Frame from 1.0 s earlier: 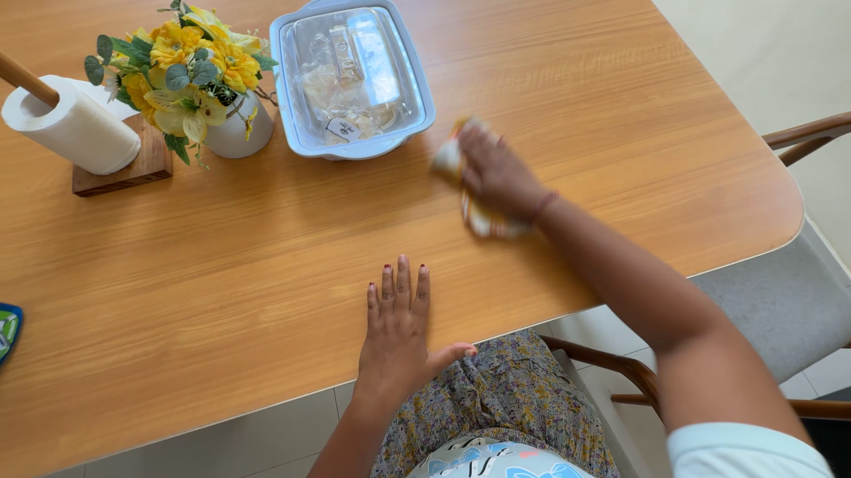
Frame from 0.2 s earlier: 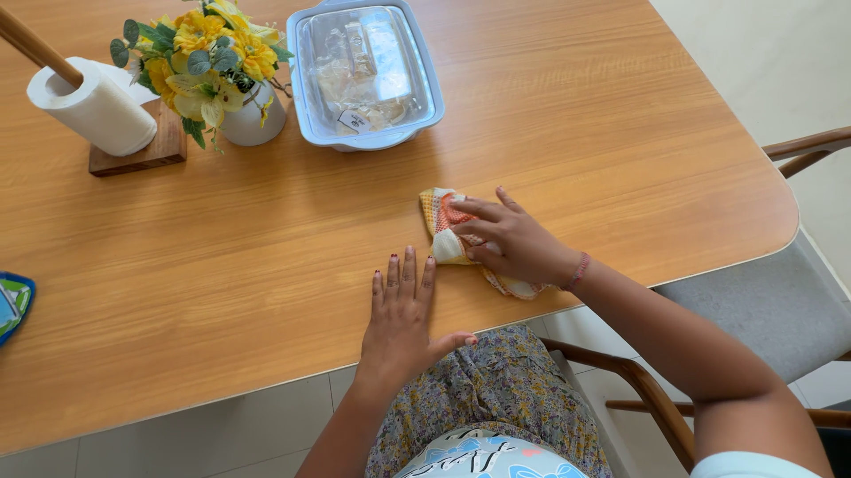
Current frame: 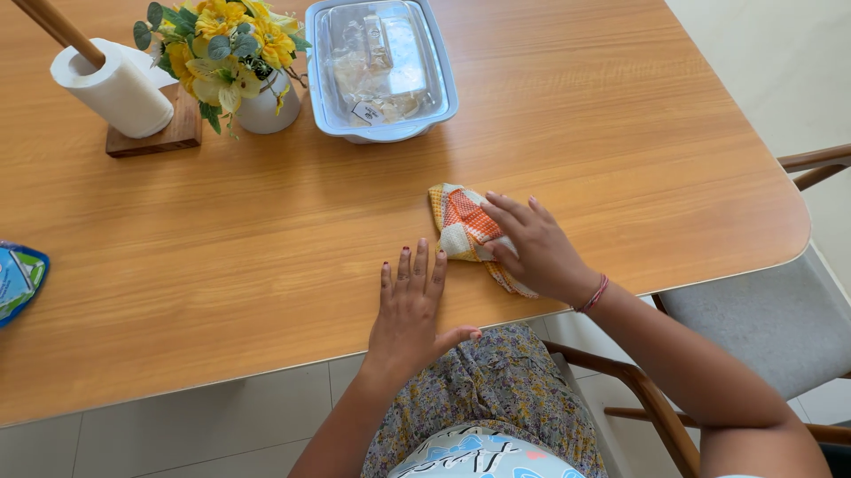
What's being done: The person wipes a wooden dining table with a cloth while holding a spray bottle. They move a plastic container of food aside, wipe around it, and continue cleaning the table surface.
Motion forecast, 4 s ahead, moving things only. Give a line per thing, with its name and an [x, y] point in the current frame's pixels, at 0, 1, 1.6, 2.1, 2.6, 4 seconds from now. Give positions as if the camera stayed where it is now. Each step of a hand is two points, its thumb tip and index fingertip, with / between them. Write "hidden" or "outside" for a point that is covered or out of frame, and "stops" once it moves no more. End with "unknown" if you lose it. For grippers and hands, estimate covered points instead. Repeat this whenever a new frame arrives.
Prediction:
orange and white checked cloth: [472, 231] [446, 252] [389, 235] [370, 231] [434, 239] [344, 304]
left hand: [483, 337]/[442, 254] [508, 339]/[454, 264] [458, 309]/[395, 246] [446, 312]/[380, 243] [475, 348]/[431, 271] [446, 329]/[424, 278]
right hand: [485, 250]/[475, 217] [475, 290]/[453, 257] [418, 269]/[393, 237] [402, 265]/[378, 233] [463, 269]/[440, 239] [396, 335]/[386, 313]

